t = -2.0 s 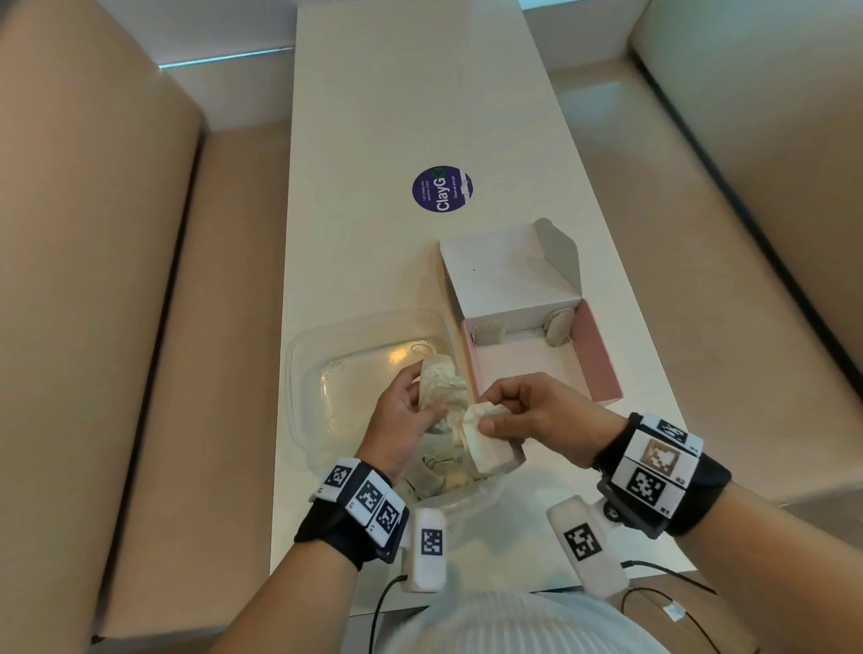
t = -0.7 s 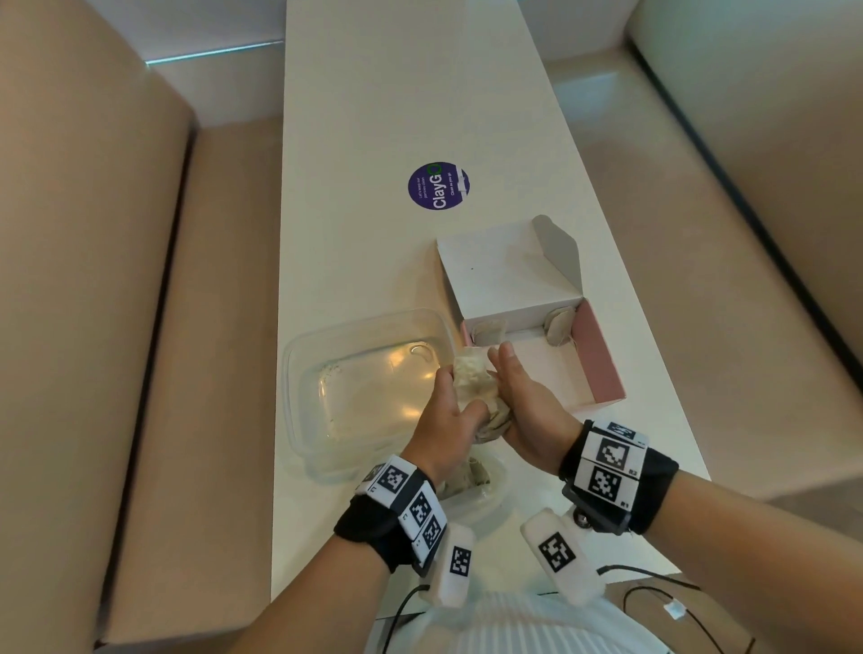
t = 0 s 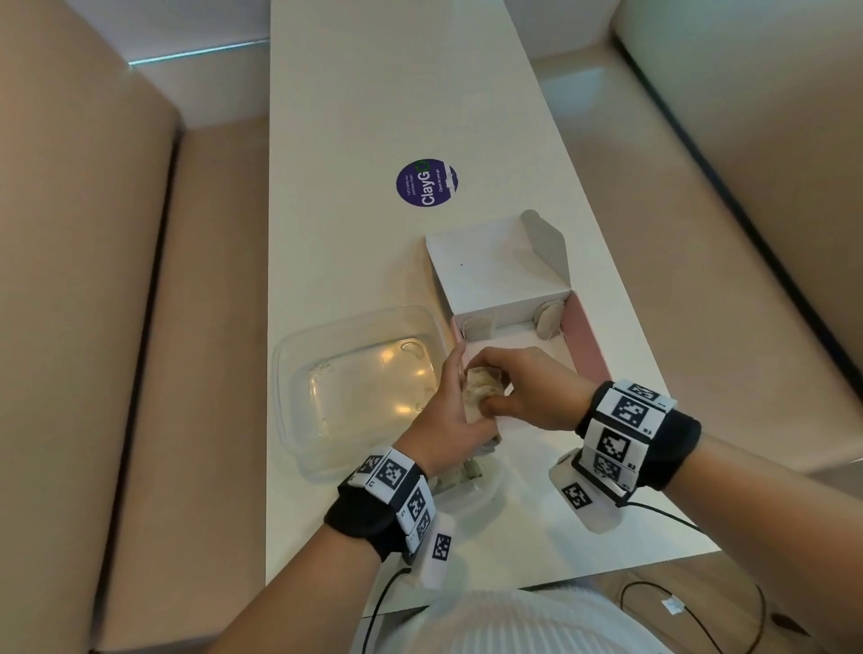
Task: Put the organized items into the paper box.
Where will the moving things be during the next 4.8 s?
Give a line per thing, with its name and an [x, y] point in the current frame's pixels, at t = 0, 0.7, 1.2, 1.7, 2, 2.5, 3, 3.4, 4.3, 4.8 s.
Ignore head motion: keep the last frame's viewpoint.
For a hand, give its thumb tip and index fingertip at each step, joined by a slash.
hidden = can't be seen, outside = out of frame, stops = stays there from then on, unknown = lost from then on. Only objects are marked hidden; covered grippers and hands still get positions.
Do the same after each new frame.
stack of white tea bags: [481, 394] [549, 353] [546, 364] [543, 342] [548, 343] [547, 337] [543, 327] [531, 361] stops
small bunch of white tea bags: hidden hidden hidden hidden hidden hidden hidden hidden [424, 463] [422, 443]
left hand: [495, 420]/[464, 342] [454, 412]/[456, 386] [422, 441]/[428, 421] [417, 448]/[423, 428] [416, 453]/[424, 435] [417, 457]/[423, 439] [419, 493]/[438, 460] [439, 486]/[454, 454] [405, 483]/[414, 457] [389, 483]/[392, 460]
right hand: [482, 408]/[469, 378] [562, 334]/[550, 330] [566, 341]/[551, 341] [552, 360]/[544, 345] [541, 390]/[552, 389] [541, 378]/[536, 359] [518, 357]/[524, 336] [509, 360]/[503, 348] [412, 490]/[422, 444] [433, 450]/[441, 443]

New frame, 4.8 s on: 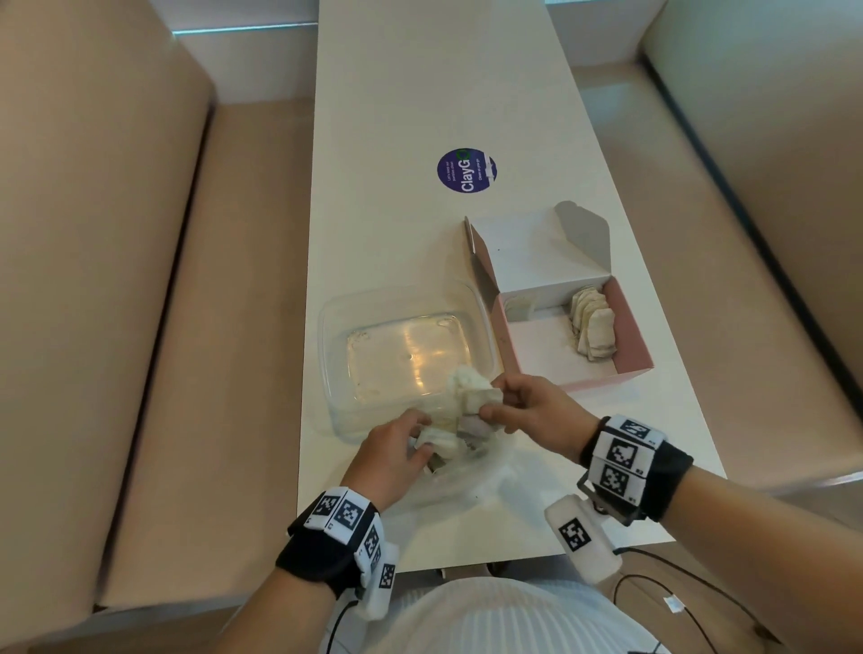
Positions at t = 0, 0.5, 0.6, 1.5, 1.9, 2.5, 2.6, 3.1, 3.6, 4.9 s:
small bunch of white tea bags: [467, 406] [493, 392] [481, 399] [459, 385] [454, 380] [454, 363] [453, 366] [449, 373] [451, 376] [459, 390]
left hand: [430, 443]/[432, 423] [423, 424]/[417, 417] [417, 417]/[402, 414] [431, 376]/[435, 384] [431, 367]/[450, 376] [449, 377]/[458, 372] [439, 375]/[454, 370] [449, 379]/[452, 370] [462, 387]/[452, 374] [450, 383]/[453, 385]
right hand: [481, 410]/[487, 406] [509, 403]/[492, 373] [501, 411]/[486, 396] [472, 402]/[476, 393] [456, 391]/[462, 377] [467, 367]/[476, 353] [473, 368]/[478, 360] [462, 391]/[461, 377] [466, 387]/[465, 374] [472, 391]/[466, 374]

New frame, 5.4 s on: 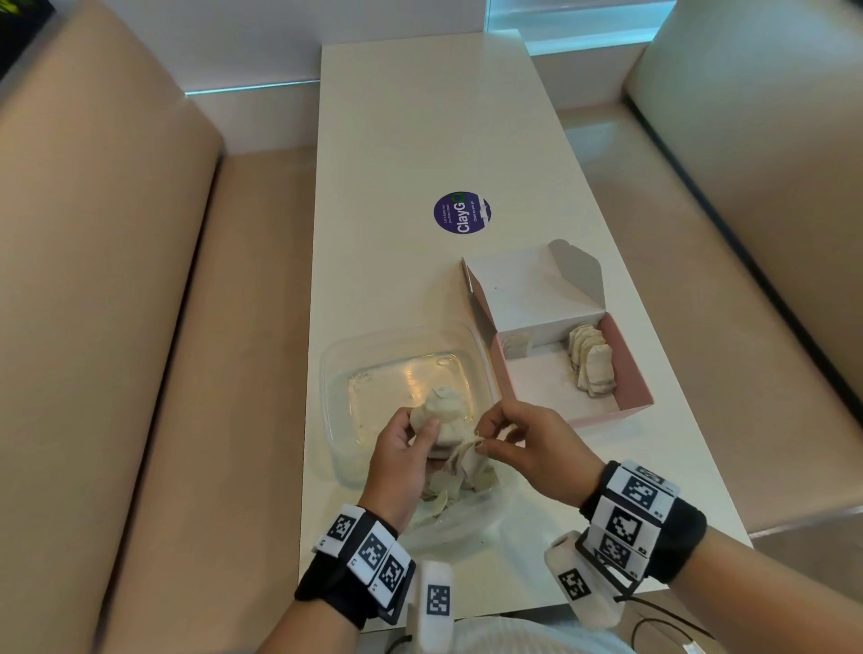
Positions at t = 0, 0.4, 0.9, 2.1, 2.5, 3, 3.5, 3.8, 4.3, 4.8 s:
small bunch of white tea bags: [449, 430] [463, 431] [451, 438] [451, 464] [451, 463] [489, 552] [447, 475] [455, 471] [471, 520] [471, 463]
left hand: [435, 419]/[442, 423] [453, 430]/[452, 427] [424, 410]/[425, 416] [455, 458]/[444, 447] [443, 450]/[436, 447] [373, 429]/[368, 421] [443, 450]/[440, 443] [446, 458]/[453, 453] [431, 437]/[434, 435] [467, 452]/[471, 450]
right hand: [477, 448]/[485, 442] [478, 422]/[474, 414] [475, 452]/[478, 446] [467, 463]/[455, 432] [479, 454]/[481, 452] [488, 532]/[480, 521] [458, 473]/[446, 446] [467, 458]/[465, 452] [477, 502]/[466, 488] [476, 444]/[469, 418]

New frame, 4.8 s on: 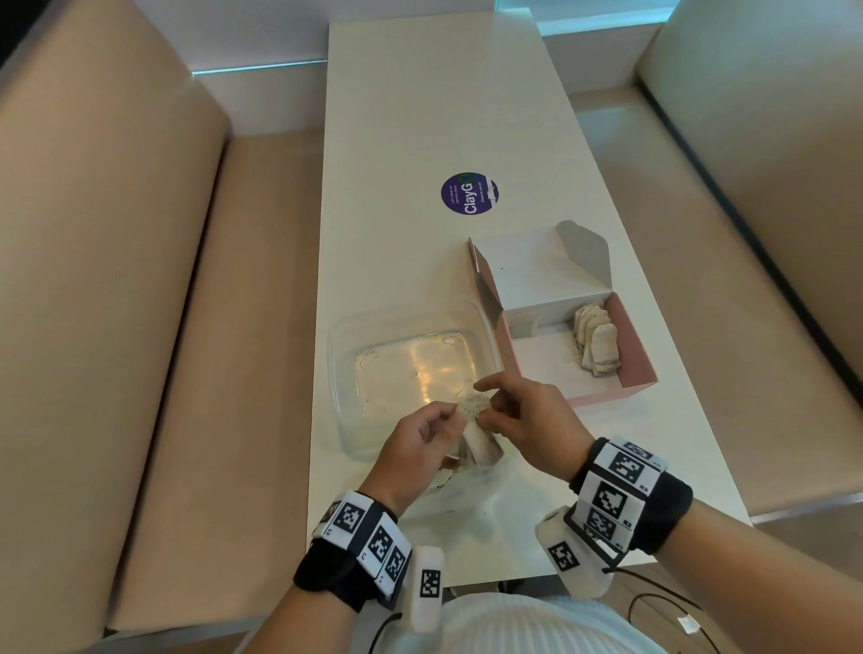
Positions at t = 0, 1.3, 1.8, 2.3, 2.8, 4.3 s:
small bunch of white tea bags: [476, 430] [608, 370] [609, 362] stops
clear plastic bag: [452, 477] [461, 461] [461, 463] [451, 467] [435, 473] [437, 466]
left hand: [472, 420]/[476, 419] [413, 490]/[414, 460] [412, 507]/[408, 439] [420, 508]/[402, 428] [416, 515]/[400, 430] [427, 516]/[411, 424]
right hand: [481, 414]/[474, 389] [617, 367]/[604, 363] [636, 348]/[613, 313] [487, 445]/[474, 438] [464, 481]/[436, 480] [441, 466]/[413, 445]

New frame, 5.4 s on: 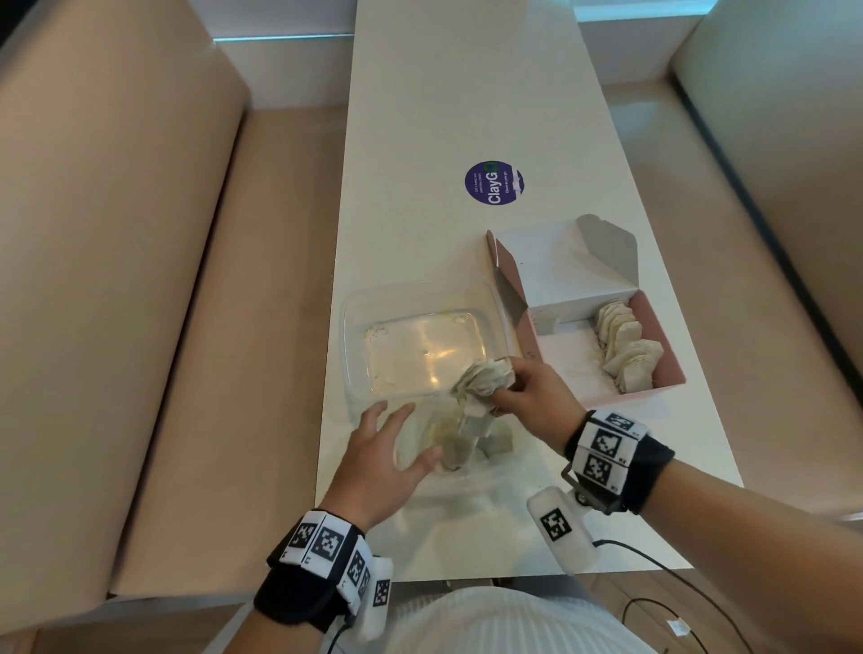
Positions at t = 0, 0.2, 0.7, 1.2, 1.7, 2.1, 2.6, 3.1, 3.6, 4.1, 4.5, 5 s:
crumpled bunch of white tea bags: [481, 388] [488, 377] [484, 388] [474, 402] [465, 417] [471, 412] [457, 411] [458, 396] [441, 398] [437, 395] [452, 397] [446, 396]
clear plastic bag: [462, 445] [478, 455] stops
left hand: [437, 442]/[415, 400] [419, 399]/[413, 370] [501, 422]/[484, 373] [454, 360]/[474, 352] [449, 368]/[482, 374] [488, 434]/[489, 389] [477, 416]/[477, 392] [487, 414]/[477, 371] [468, 420]/[465, 381] [465, 413]/[462, 377] [487, 424]/[474, 379] [478, 416]/[467, 377]
right hand: [481, 388]/[475, 378] [492, 364]/[479, 355] [485, 374]/[473, 360] [455, 384]/[456, 381] [460, 405]/[466, 340] [473, 407]/[447, 377] [500, 363]/[507, 366] [474, 382]/[491, 384] [496, 415]/[478, 382] [484, 420]/[488, 408] [478, 423]/[466, 401] [482, 431]/[484, 414]

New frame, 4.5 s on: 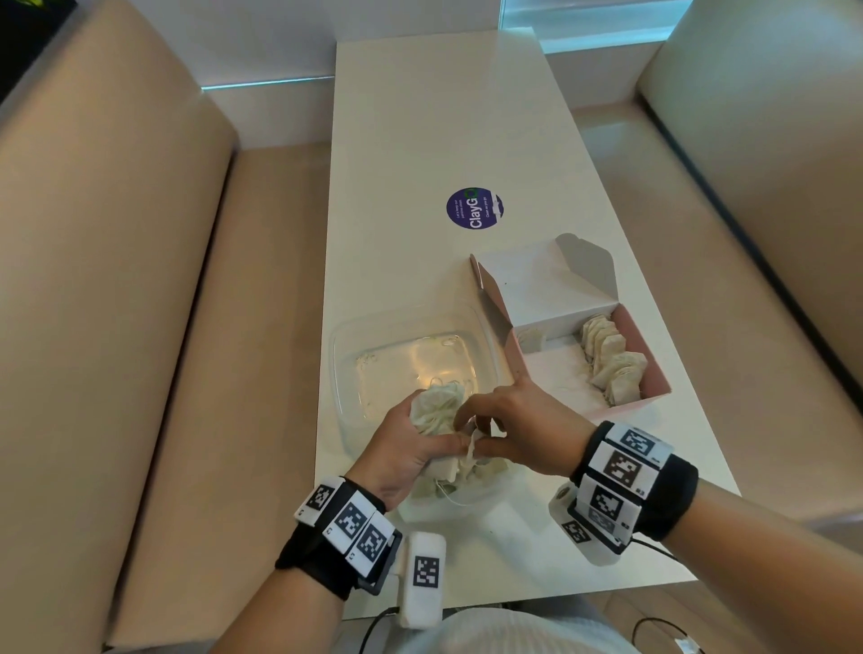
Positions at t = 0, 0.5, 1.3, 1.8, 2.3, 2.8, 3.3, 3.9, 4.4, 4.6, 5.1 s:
crumpled bunch of white tea bags: [440, 421] [434, 420] [417, 422] [462, 429] [471, 429] [443, 446] [436, 448] [439, 429] [417, 425] [425, 424] [427, 428]
single white tea bag: hidden hidden [475, 442] [487, 420] [507, 421] [643, 384] [635, 387] stops
single white tea bag: hidden hidden hidden hidden hidden hidden hidden [464, 424] [486, 453] [476, 446] [494, 429]
left hand: [475, 446]/[461, 401] [465, 439]/[454, 400] [449, 413]/[439, 397] [505, 454]/[486, 416] [497, 462]/[478, 419] [478, 470]/[465, 434] [470, 457]/[454, 423] [442, 432]/[445, 401] [442, 436]/[436, 409] [465, 435]/[452, 409] [425, 432]/[435, 399]
right hand: [466, 445]/[453, 423] [471, 453]/[472, 436] [480, 454]/[491, 440] [480, 433]/[484, 407] [514, 419]/[524, 413] [654, 392]/[663, 386] [641, 383]/[624, 383] [451, 442]/[460, 409] [480, 433]/[469, 441] [466, 429]/[463, 410] [491, 414]/[497, 417]

